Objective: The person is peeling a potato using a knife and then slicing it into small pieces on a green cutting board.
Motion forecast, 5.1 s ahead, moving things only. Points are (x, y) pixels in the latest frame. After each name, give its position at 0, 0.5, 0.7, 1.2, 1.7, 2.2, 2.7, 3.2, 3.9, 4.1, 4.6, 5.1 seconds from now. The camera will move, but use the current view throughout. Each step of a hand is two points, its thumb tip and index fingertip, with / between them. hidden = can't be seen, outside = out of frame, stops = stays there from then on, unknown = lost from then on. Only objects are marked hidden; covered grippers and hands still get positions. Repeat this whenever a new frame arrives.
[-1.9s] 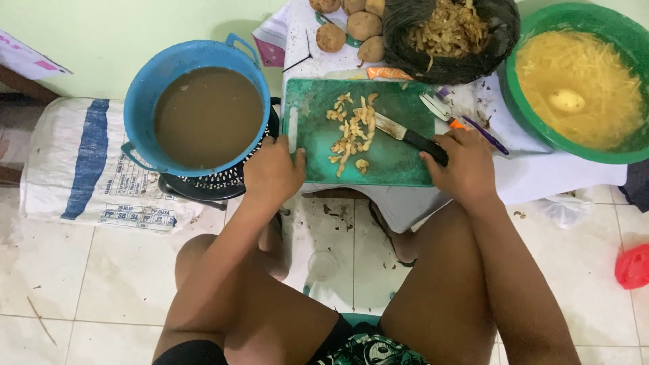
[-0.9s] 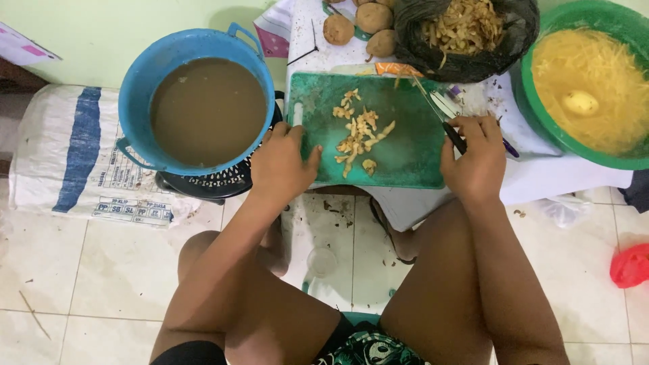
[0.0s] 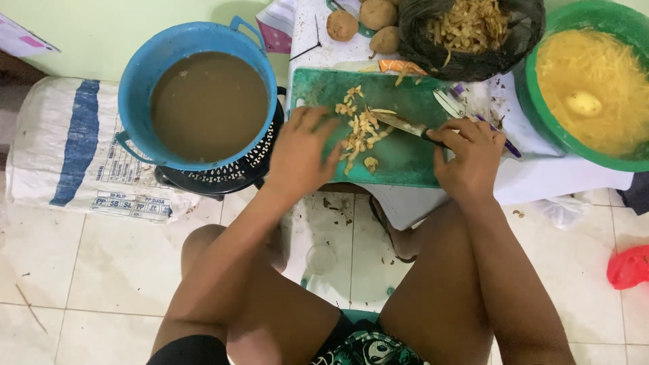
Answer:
black-handled knife: (418, 131) (424, 138) (434, 128) (433, 126) (437, 139) (428, 137) (435, 139) (442, 141) (427, 135) (425, 135) (445, 112) (453, 113)
pile of potato peels: (362, 130) (373, 131) (377, 129) (371, 133) (373, 134) (381, 124) stops
left hand: (338, 143)/(338, 121) (393, 137)/(386, 119) (381, 117)/(379, 103) (363, 108)/(367, 106) (368, 115)/(368, 116) (384, 96)/(389, 99) (410, 130)/(419, 124) (416, 133)/(430, 118) (342, 98)/(344, 94) (339, 102)/(340, 98) stops
right hand: (437, 142)/(427, 137) (439, 139)/(428, 144) (454, 138)/(444, 136) (445, 135)/(443, 124) (449, 147)/(447, 136) (439, 144)/(441, 134) (424, 139)/(432, 116) (513, 119)/(506, 115) (445, 156)/(451, 136) (440, 160)/(442, 143) (462, 137)/(455, 116) (465, 141)/(462, 118)

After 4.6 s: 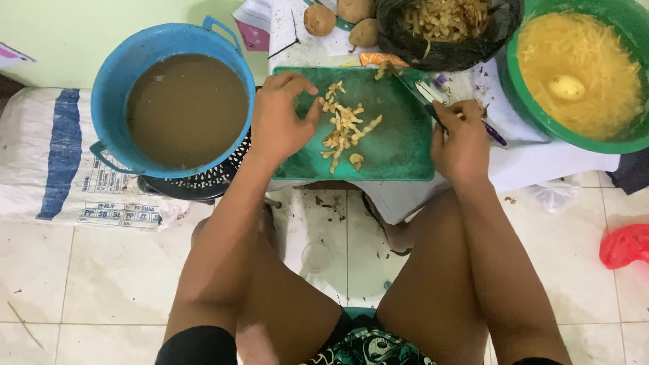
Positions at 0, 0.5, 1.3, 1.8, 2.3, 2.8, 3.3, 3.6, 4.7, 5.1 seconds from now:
black-handled knife: (423, 101) (431, 102) (373, 121) (361, 99) (382, 161) (373, 143) (409, 122) (409, 123) (446, 115) (458, 111)
left hand: (315, 100)/(315, 94) (312, 100)/(313, 94) (306, 89)/(303, 83) (278, 85)/(287, 81) (303, 93)/(323, 87) (274, 81)/(307, 81) (281, 86)/(304, 82) (287, 94)/(307, 84) (272, 147)/(277, 149) (280, 141)/(291, 153)
right hand: (444, 126)/(435, 104) (447, 129)/(442, 107) (399, 141)/(384, 121) (390, 106)/(371, 97) (406, 164)/(399, 155) (399, 146)/(390, 139) (430, 140)/(426, 129) (421, 145)/(422, 129) (454, 135)/(457, 121) (468, 131)/(467, 117)

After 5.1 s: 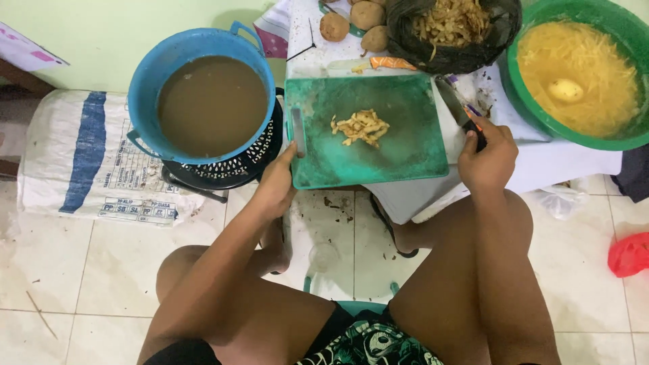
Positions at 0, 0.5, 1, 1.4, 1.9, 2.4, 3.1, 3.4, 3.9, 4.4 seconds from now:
black-handled knife: (462, 115) (461, 107) (521, 74) (375, 36) (429, 10) (482, 14) (450, 17) (470, 16) (487, 35) (450, 103)
green cutting board: (366, 131) (363, 143) (368, 62) outside outside outside (360, 7) (318, 26) (313, 129) (328, 136)
pile of potato peels: (360, 127) (352, 136) (368, 53) outside outside outside outside hidden hidden hidden
left hand: (295, 141)/(304, 153) (282, 154)/(291, 155) (279, 89)/(300, 90) (320, 30)/(338, 36) (332, 21)/(345, 29) (316, 14)/(326, 25) (292, 29)/(299, 33) (216, 64)/(244, 62) (201, 138)/(229, 145) (243, 143)/(259, 147)
right hand: (474, 136)/(472, 123) (473, 134)/(473, 119) (520, 118)/(531, 91) (394, 71)/(395, 42) (443, 46)/(446, 20) (481, 39)/(490, 15) (457, 47)/(460, 27) (475, 44)/(481, 22) (490, 70)/(497, 53) (451, 129)/(463, 110)

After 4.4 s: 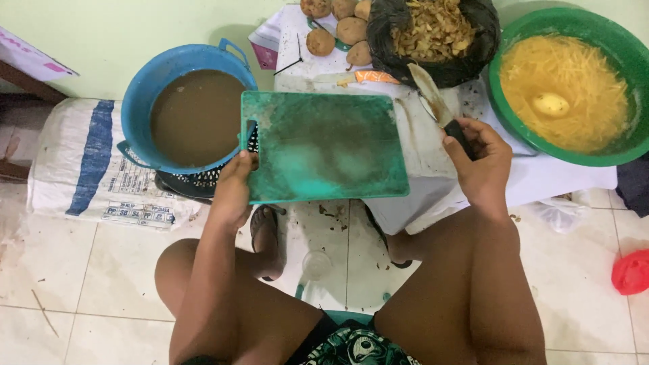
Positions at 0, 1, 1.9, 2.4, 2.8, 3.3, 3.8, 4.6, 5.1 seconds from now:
black-handled knife: (442, 114) (447, 99) (585, 82) (567, 56) (371, 134) (378, 138) (346, 145) (332, 144) (340, 135)
green cutting board: (324, 146) (359, 139) (360, 136) (354, 138) stops
peeled potato: (551, 104) (551, 104) (558, 86) (532, 78) (350, 133) (339, 130) (339, 130) (329, 129) (336, 134)
left hand: (242, 152)/(258, 157) (294, 138)/(286, 127) (292, 139)/(290, 126) (307, 141)/(307, 127) (344, 125)/(351, 119) (331, 122)/(346, 117) (320, 123)/(345, 118) (311, 132)/(337, 122) (318, 129)/(343, 124)
right hand: (444, 140)/(456, 121) (454, 127)/(461, 104) (544, 103)/(570, 82) (520, 93)/(549, 83) (346, 149)/(357, 130) (379, 155)/(378, 145) (353, 153)/(348, 133) (341, 154)/(339, 127) (351, 149)/(353, 118)

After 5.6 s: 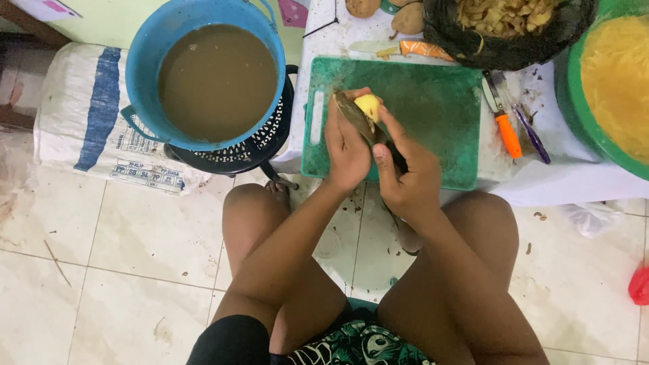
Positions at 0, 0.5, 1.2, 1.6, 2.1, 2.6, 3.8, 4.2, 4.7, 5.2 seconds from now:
black-handled knife: (368, 130) (364, 119) (368, 123) (372, 114) (390, 125) (394, 132) (395, 118) (395, 134) (402, 121) (416, 121)
peeled potato: (367, 108) (367, 106) (367, 107) (369, 114) (352, 104) (349, 97) (352, 98) (351, 99) (353, 105) (352, 108)
left hand: (338, 109)/(363, 90) (341, 110)/(360, 93) (344, 108)/(365, 89) (351, 111)/(361, 87) (331, 85)/(362, 85) (322, 80)/(354, 76) (328, 79)/(357, 101) (326, 78)/(358, 94) (337, 77)/(359, 92) (387, 99)/(363, 110)
right hand: (381, 147)/(382, 113) (379, 142)/(381, 110) (379, 141)/(383, 106) (384, 137)/(385, 109) (403, 143)/(400, 119) (412, 144)/(401, 129) (412, 139)/(399, 121) (407, 148)/(399, 131) (417, 138)/(407, 122) (426, 135)/(433, 101)

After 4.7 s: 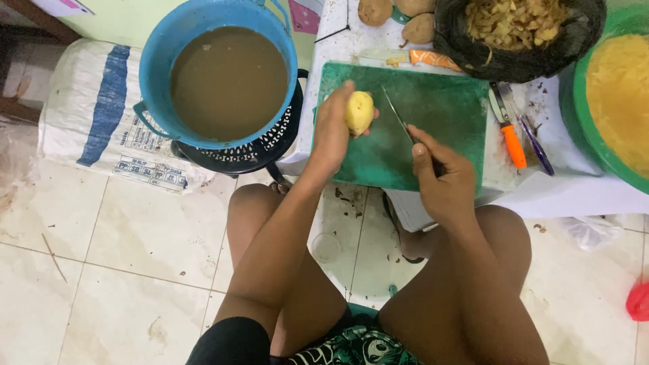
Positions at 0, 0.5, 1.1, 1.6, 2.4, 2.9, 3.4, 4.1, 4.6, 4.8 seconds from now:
black-handled knife: (406, 129) (419, 130) (430, 127) (456, 125) (406, 134) (388, 136) (383, 135) (387, 131) (430, 116) (438, 120)
peeled potato: (359, 113) (358, 115) (364, 120) (366, 119) (366, 118) (373, 121) (372, 121) (371, 122) (365, 115) (363, 112)
left hand: (345, 85)/(365, 99) (392, 107)/(368, 118) (399, 124)/(375, 122) (404, 137)/(379, 115) (352, 84)/(374, 106) (361, 87)/(377, 121) (354, 94)/(382, 116) (351, 97)/(380, 112) (341, 89)/(370, 108) (340, 93)/(359, 98)
right hand: (420, 146)/(411, 130) (429, 144)/(436, 111) (444, 146)/(459, 105) (429, 125)/(433, 169) (419, 142)/(415, 112) (400, 149)/(395, 121) (392, 145)/(385, 117) (397, 147)/(386, 123) (441, 122)/(429, 104) (452, 117)/(423, 127)

